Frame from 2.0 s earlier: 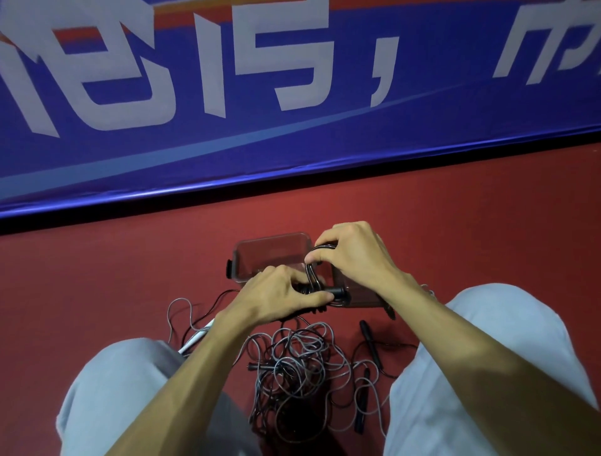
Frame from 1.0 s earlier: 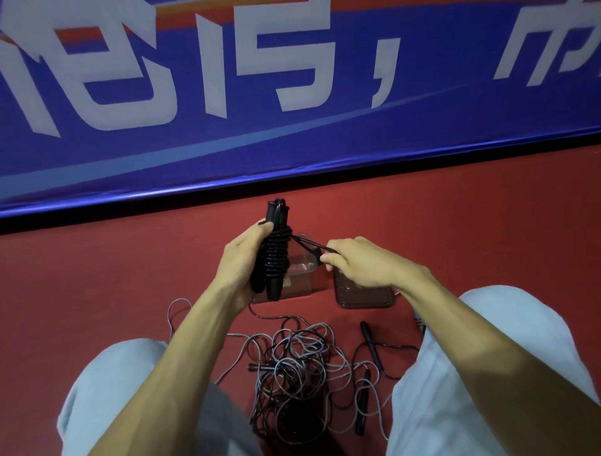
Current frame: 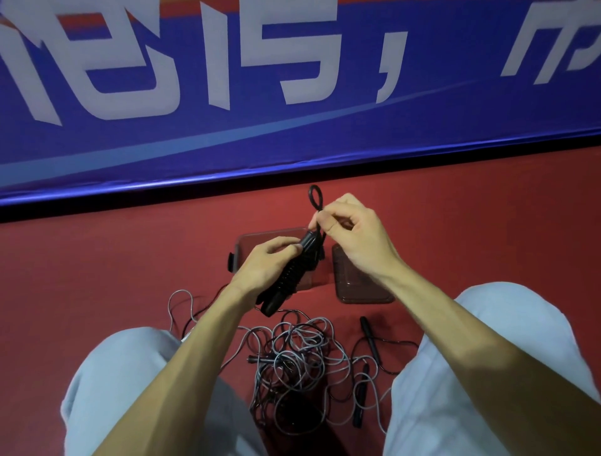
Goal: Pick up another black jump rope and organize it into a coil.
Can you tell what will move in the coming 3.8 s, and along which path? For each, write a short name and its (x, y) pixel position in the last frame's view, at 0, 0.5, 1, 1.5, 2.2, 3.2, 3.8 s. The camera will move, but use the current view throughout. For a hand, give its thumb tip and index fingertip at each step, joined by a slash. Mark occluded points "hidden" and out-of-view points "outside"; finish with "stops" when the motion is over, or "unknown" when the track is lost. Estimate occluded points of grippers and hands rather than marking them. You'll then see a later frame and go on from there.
black jump rope: (291, 272) (296, 261) (295, 252) (300, 261) (296, 272) (294, 276) (343, 267)
left hand: (299, 245)/(306, 243) (292, 241)/(305, 248) (294, 227)/(305, 216) (308, 232)/(319, 220) (313, 264)/(310, 256) (305, 253)/(304, 250) (335, 258)/(338, 248)
right hand: (316, 213)/(310, 226) (324, 207)/(322, 193) (317, 224)/(316, 215) (320, 225)/(330, 225) (323, 223)/(322, 227) (361, 213)/(355, 213) (333, 252)/(339, 239)

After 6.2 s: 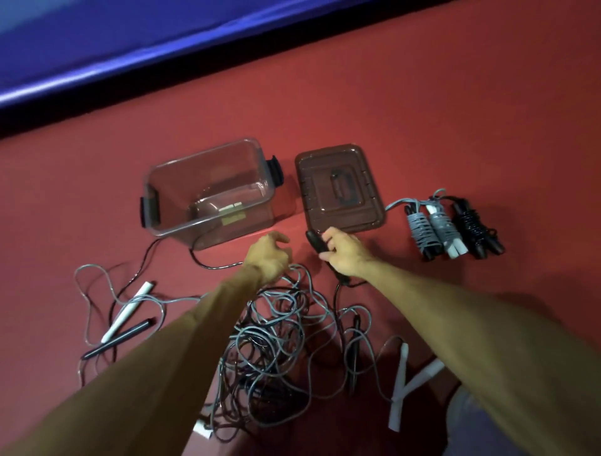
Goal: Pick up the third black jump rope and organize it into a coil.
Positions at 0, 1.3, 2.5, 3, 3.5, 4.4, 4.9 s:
black jump rope: (328, 256) outside outside outside outside outside hidden
left hand: (290, 257)/(289, 247) (1, 266)/(29, 192) (32, 216)/(75, 218) (142, 227)/(179, 244) outside (174, 258)/(191, 269) outside
right hand: (320, 253)/(322, 243) (30, 162)/(43, 159) (192, 146)/(181, 159) outside (183, 290)/(150, 282) (224, 1)/outside (241, 15)/(208, 41)

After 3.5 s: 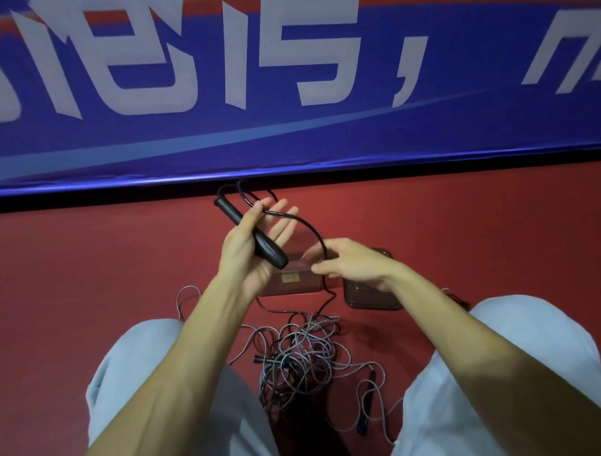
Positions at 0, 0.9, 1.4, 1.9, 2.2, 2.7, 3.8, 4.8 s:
black jump rope: (254, 234) (299, 258) (276, 239) (250, 231) (248, 228) (276, 238) (250, 232) (301, 258)
left hand: (265, 203)/(275, 203) (322, 254)/(328, 257) (299, 215)/(304, 215) (264, 196)/(269, 195) (256, 194)/(264, 191) (296, 218)/(300, 225) (255, 196)/(264, 196) (325, 257)/(329, 259)
right hand: (314, 270)/(304, 265) (357, 197)/(351, 185) (359, 198)/(350, 202) (296, 278)/(299, 259) (299, 263)/(295, 270) (356, 182)/(343, 180) (312, 250)/(301, 231) (377, 188)/(374, 182)

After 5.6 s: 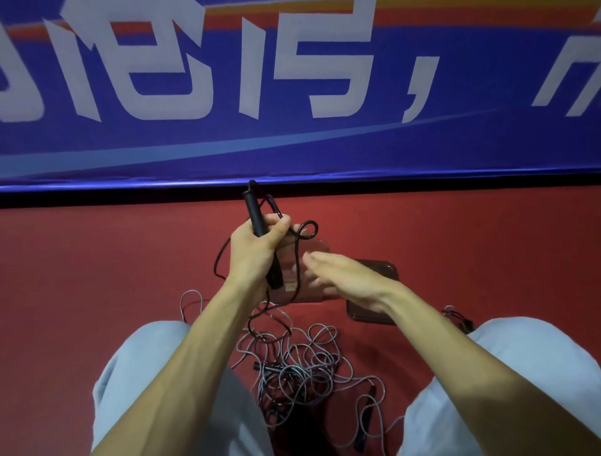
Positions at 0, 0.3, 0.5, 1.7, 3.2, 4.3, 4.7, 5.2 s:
black jump rope: (264, 239) (233, 238) (235, 247) (266, 241) (291, 253) (297, 271) (301, 261) (261, 236)
left hand: (290, 218)/(287, 221) (246, 211)/(242, 215) (247, 221)/(244, 225) (282, 210)/(290, 213) (319, 241)/(318, 241) (320, 276)/(328, 266) (328, 260)/(326, 256) (281, 208)/(281, 206)
right hand: (299, 254)/(291, 277) (323, 269)/(314, 270) (335, 254)/(327, 262) (329, 266)/(310, 247) (373, 198)/(354, 205) (366, 203)/(362, 203) (378, 202)/(368, 204) (307, 288)/(296, 275)

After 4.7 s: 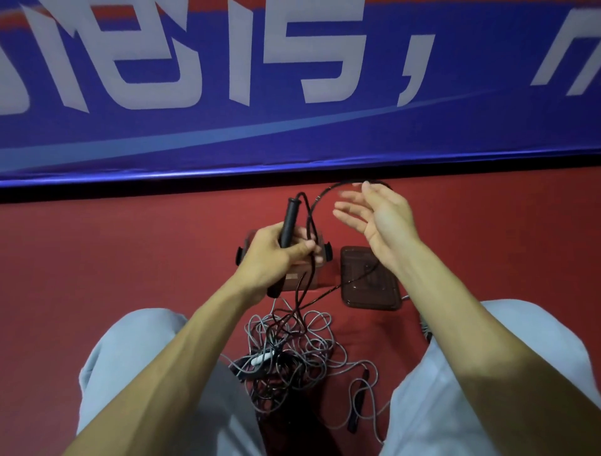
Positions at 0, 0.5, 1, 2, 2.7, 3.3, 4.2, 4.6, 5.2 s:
black jump rope: (285, 246) (242, 222) (256, 232) (309, 271) (252, 236) (303, 267) (296, 252) (301, 255) (306, 236)
left hand: (312, 245)/(310, 240) (261, 193)/(260, 191) (272, 214)/(278, 212) (337, 273)/(334, 275) (266, 207)/(270, 214) (316, 244)/(325, 257) (303, 254)/(300, 248) (310, 266)/(305, 250) (316, 250)/(307, 252)
right hand: (361, 185)/(352, 187) (292, 273)/(281, 261) (300, 237)/(297, 236) (364, 178)/(363, 178) (303, 266)/(294, 264) (345, 217)/(346, 207) (321, 217)/(324, 252) (319, 221)/(333, 236) (342, 185)/(351, 220)

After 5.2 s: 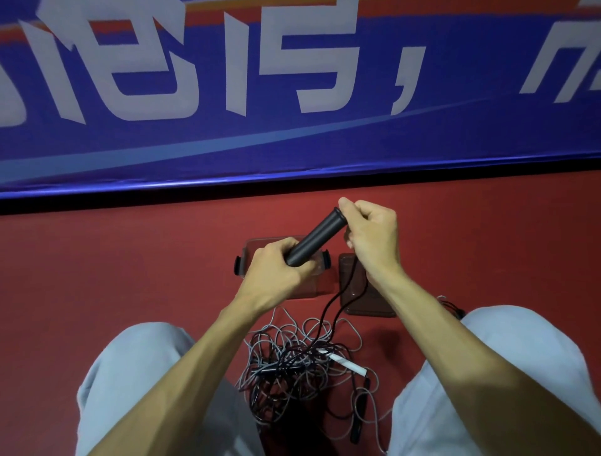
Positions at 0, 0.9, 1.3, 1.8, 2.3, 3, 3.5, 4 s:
black jump rope: (306, 247) (239, 223) (267, 243) (322, 284) (284, 235) (289, 260) (304, 280) (311, 261)
left hand: (316, 261)/(307, 263) (248, 203)/(252, 219) (288, 230)/(271, 250) (330, 277)/(318, 287) (264, 231)/(285, 232) (274, 245)/(271, 270) (293, 256)/(281, 278) (311, 243)/(307, 234)
right hand: (340, 196)/(350, 230) (307, 307)/(315, 316) (318, 247)/(311, 251) (316, 250)/(339, 242) (310, 248)/(301, 255) (308, 259)/(294, 258) (306, 251)/(309, 260) (322, 234)/(327, 243)

